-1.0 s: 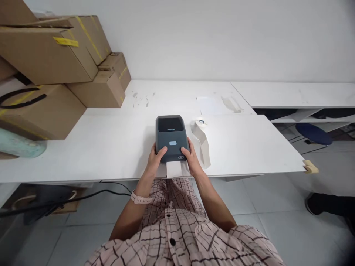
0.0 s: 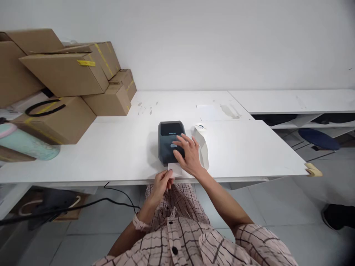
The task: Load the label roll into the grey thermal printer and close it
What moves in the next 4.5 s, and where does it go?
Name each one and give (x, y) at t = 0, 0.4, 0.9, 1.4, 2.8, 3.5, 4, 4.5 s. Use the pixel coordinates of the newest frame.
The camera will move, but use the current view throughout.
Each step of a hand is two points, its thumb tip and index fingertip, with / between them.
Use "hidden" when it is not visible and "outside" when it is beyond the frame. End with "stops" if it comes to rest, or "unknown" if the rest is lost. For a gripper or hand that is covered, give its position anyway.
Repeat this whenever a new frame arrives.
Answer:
grey thermal printer: (172, 143) (170, 141) (172, 135) (172, 128) stops
small narrow label roll: (173, 143) (173, 143) (173, 143) (173, 143) (210, 136) stops
large wide label roll: (200, 131) (200, 131) (200, 131) (200, 131) (200, 131) (195, 128) (170, 134) (173, 139)
left hand: (172, 169)/(171, 180) (154, 152)/(154, 146) (157, 138)/(154, 133) (166, 140)/(160, 132) (161, 141)/(157, 131) stops
right hand: (175, 152)/(176, 138) (177, 154)/(178, 141) (191, 126)/(193, 114) (179, 112)/(176, 109) (210, 141)/(209, 133) (198, 125)/(196, 116) (170, 140)/(156, 124) (168, 144)/(155, 131)

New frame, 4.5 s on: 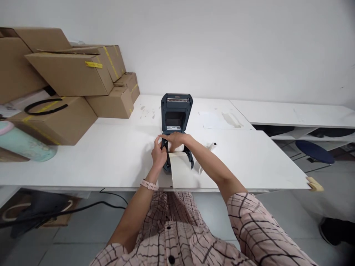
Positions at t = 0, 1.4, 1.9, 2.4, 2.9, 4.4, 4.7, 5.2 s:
grey thermal printer: (177, 133) (177, 133) (177, 135) (178, 147) stops
large wide label roll: (176, 146) (201, 138) stops
left hand: (164, 148)/(160, 136) (173, 158)/(159, 149) (174, 164)/(158, 154) (167, 153)/(156, 147) (170, 158)/(164, 152) (165, 162)/(160, 153) (161, 162)/(160, 153) (157, 159)/(159, 149)
right hand: (171, 151)/(158, 137) (180, 165)/(175, 158) (194, 92)/(187, 90) (191, 156)/(192, 147) (188, 158)/(191, 147) (179, 171)/(183, 154) (192, 165)/(195, 152) (198, 160)/(197, 150)

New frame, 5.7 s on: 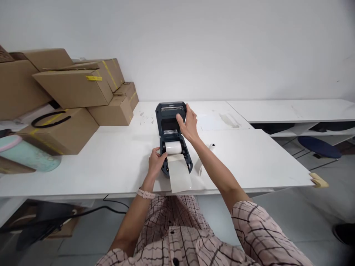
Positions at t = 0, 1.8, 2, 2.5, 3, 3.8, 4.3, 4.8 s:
grey thermal printer: (174, 139) (173, 138) (173, 138) (173, 138) (173, 138) (173, 138) (174, 143) (175, 150)
small narrow label roll: (212, 147) (212, 147) (211, 148) (173, 149) (173, 154) stops
right hand: (177, 115)/(186, 102) (215, 146)/(213, 131) (212, 151)/(209, 143) (172, 153)/(165, 149) (176, 163)/(170, 162) (176, 194)/(168, 167) (190, 103)/(187, 95) (189, 147)/(181, 140)

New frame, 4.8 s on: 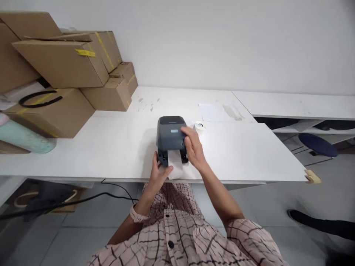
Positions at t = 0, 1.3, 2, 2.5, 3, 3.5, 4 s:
grey thermal printer: (172, 139) (174, 142) (173, 140) (173, 134) (172, 126) stops
small narrow label roll: (172, 143) (172, 143) (172, 143) (172, 143) (172, 142) (207, 144) (216, 136)
right hand: (188, 137)/(180, 129) (182, 152)/(189, 142) (173, 156)/(175, 142) (192, 111)/(195, 97) (171, 134)/(170, 135) (208, 146)/(197, 136) (215, 138)/(214, 135)

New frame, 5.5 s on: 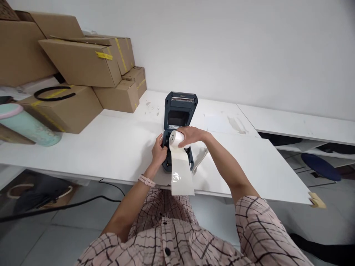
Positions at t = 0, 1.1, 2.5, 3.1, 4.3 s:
grey thermal printer: (179, 132) (179, 132) (178, 147) stops
left hand: (166, 148)/(162, 133) (167, 149)/(165, 136) (168, 150)/(161, 142) (170, 156)/(165, 148) (169, 157)/(163, 147)
right hand: (179, 147)/(176, 136) (178, 164)/(173, 157) (189, 153)/(194, 144) (188, 157)/(190, 149) (184, 165)/(189, 150)

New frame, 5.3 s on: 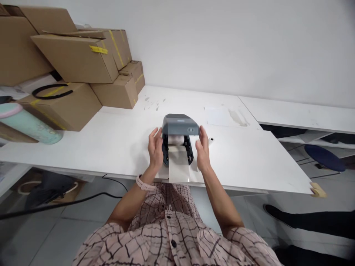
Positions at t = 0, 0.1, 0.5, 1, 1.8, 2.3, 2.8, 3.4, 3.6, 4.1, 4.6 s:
grey thermal printer: (179, 139) (178, 137) (177, 128) stops
small narrow label roll: (211, 140) (211, 140) (211, 140) (211, 140) (211, 140) (214, 143) (173, 142) (176, 144) stops
large wide label roll: (176, 140) (176, 140) (176, 140) (174, 138) (203, 129) stops
left hand: (160, 139)/(158, 130) (163, 134)/(161, 126) (166, 144)/(162, 131) (166, 144)/(160, 130) (166, 144)/(160, 130) (166, 144)/(160, 130) (166, 143)/(161, 131) (167, 142)/(162, 131) stops
right hand: (194, 141)/(199, 127) (188, 128)/(201, 113) (181, 112)/(187, 95) (175, 147)/(167, 125) (206, 131)/(208, 123) (213, 145)/(206, 138) (174, 144)/(167, 141) (179, 177)/(171, 154) (182, 179)/(172, 155) (179, 166)/(172, 156) (179, 166)/(172, 156)

